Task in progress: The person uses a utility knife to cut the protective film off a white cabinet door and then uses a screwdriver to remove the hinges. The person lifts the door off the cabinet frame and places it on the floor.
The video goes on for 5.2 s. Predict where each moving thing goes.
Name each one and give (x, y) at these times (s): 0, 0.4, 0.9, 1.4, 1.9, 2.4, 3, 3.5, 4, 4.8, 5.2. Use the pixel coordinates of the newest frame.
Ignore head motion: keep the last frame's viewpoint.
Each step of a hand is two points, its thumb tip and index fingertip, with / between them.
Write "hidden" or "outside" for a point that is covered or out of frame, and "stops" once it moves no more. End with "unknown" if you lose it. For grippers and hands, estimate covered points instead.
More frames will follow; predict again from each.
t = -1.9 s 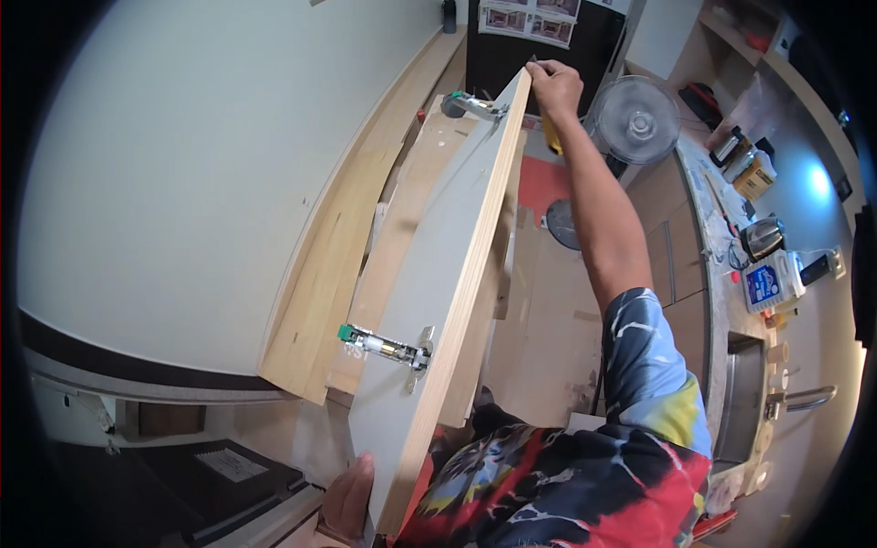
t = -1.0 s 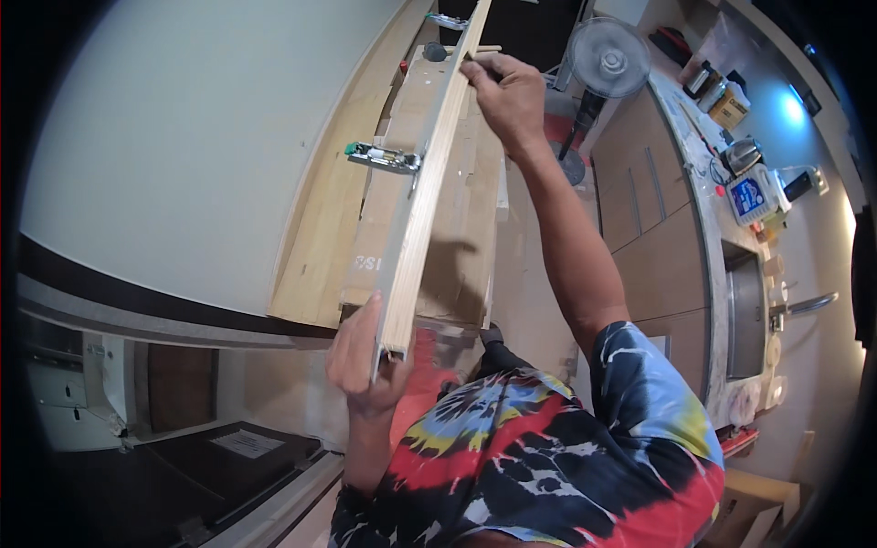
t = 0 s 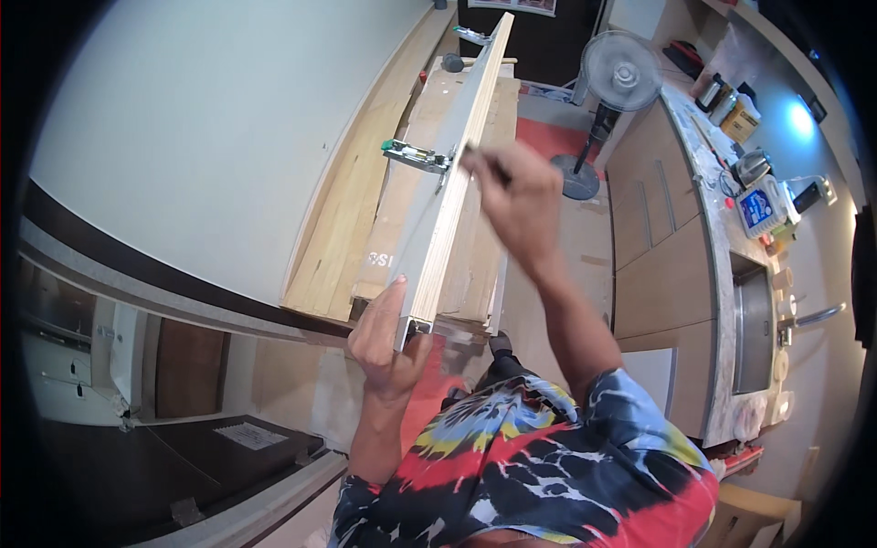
light wood cabinet door with hinges: (445, 178) (442, 179) (447, 154) (435, 149) (415, 167) (398, 175) (379, 161) (392, 139) (396, 141) (389, 171) (389, 172)
yellow utility knife: hidden hidden (463, 306) (510, 80) (509, 58) (490, 192) (481, 111) (460, 120) stops
left hand: (420, 316)/(400, 280) (417, 317)/(395, 280) (414, 299)/(392, 279) (371, 314)/(346, 313) (351, 346)/(319, 352) (323, 298)/(294, 306) (297, 294)/(267, 312) (287, 313)/(268, 340) (293, 319)/(274, 341) (325, 320)/(312, 343) (336, 312)/(316, 337)
right hand: (472, 164)/(473, 158) (466, 165)/(470, 159) (454, 263)/(454, 256) (510, 34)/(506, 39) (482, 3)/(484, 4) (480, 135)/(479, 143) (489, 81)/(486, 82) (344, 234)/(317, 218) (414, 53)/(403, 47) (410, 88)/(403, 72) (411, 92)/(404, 71)

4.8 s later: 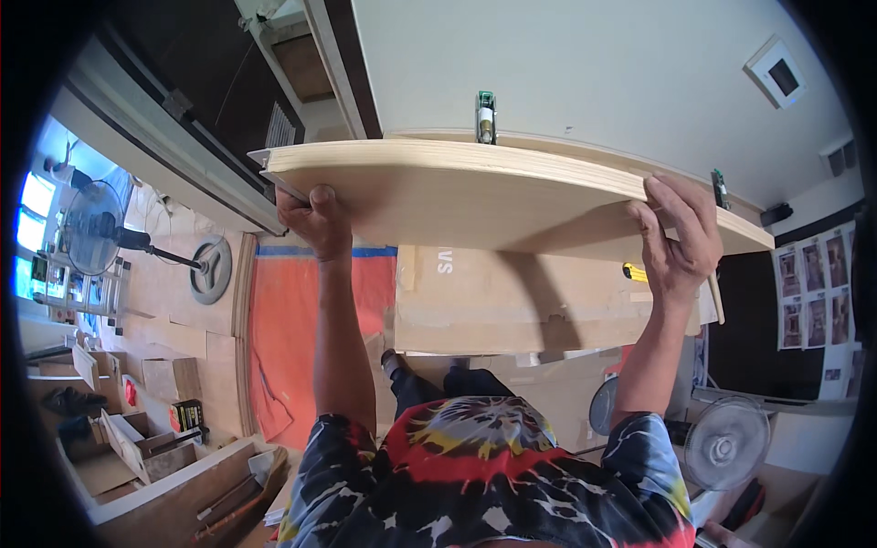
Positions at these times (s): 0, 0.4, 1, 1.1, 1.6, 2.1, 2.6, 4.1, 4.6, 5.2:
light wood cabinet door with hinges: (507, 203) (501, 203) (475, 209) (478, 208) (476, 202) (456, 228) (440, 219) (602, 237) (567, 218) (511, 205)
left hand: (319, 182)/(313, 176) (322, 192)/(315, 177) (347, 175)/(319, 151) (348, 172)/(322, 149) (341, 163)/(325, 138) (367, 130)/(342, 129) (375, 130)/(347, 134) (296, 173)/(292, 154) (296, 186)/(291, 174) (350, 181)/(329, 156)
right hand: (634, 200)/(651, 182) (629, 203)/(653, 183) (576, 172)/(604, 149) (573, 169)/(600, 146) (540, 151)/(550, 128) (321, 113)/(323, 98) (333, 116)/(329, 96) (762, 235)/(763, 226) (767, 237)/(764, 229) (778, 229)/(777, 244)

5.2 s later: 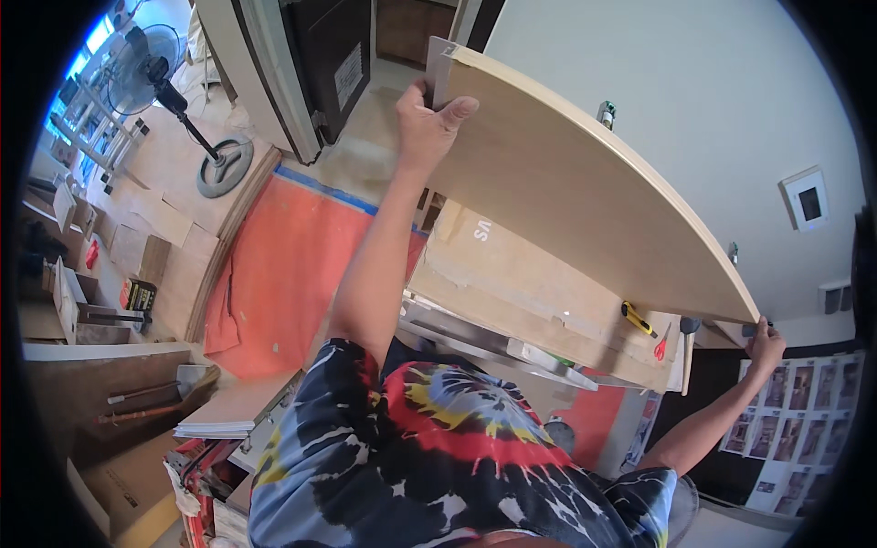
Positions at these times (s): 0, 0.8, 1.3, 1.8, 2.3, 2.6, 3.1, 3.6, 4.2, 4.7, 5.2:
light wood cabinet door with hinges: (569, 199) (563, 187) (573, 190) (567, 177) (560, 174) (558, 178) (566, 129) outside (575, 74) (603, 223) (536, 291)
left hand: (480, 103)/(454, 83) (420, 206)/(408, 201) (426, 200)/(418, 192) (432, 193)/(418, 171) (424, 199)/(423, 193) (438, 196)/(441, 187) (400, 170)/(399, 162) (292, 107)/(324, 89) outside (694, 24)/(637, 54) (630, 170)/(592, 166)
right hand: (765, 318)/(760, 331) (671, 210)/(694, 221) (686, 171)/(704, 167) (689, 192)/(704, 185) (693, 180)/(708, 177) (691, 173)/(705, 173) (726, 190)/(739, 207) (813, 255)/(766, 256) (658, 343)/(646, 298) (551, 371)/(552, 327) (466, 383)/(463, 345)

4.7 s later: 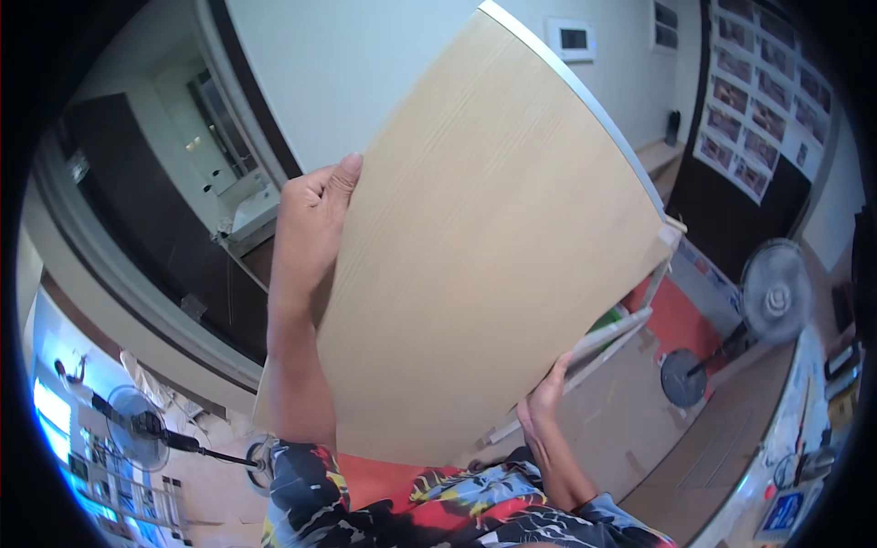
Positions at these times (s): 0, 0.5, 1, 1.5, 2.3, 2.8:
light wood cabinet door with hinges: (466, 267) (505, 333) (503, 333) (517, 345) (491, 357) (488, 354)
left hand: (355, 155)/(364, 195) (460, 214)/(444, 239) (474, 227)/(459, 243) (477, 263)/(468, 271) (425, 478)/(437, 475) (434, 471)/(443, 468)
right hand: (570, 355)/(542, 336) (542, 423)/(515, 409) (525, 414)/(506, 402) (536, 413)/(519, 413) (595, 369)/(591, 382) (596, 367)/(592, 382)

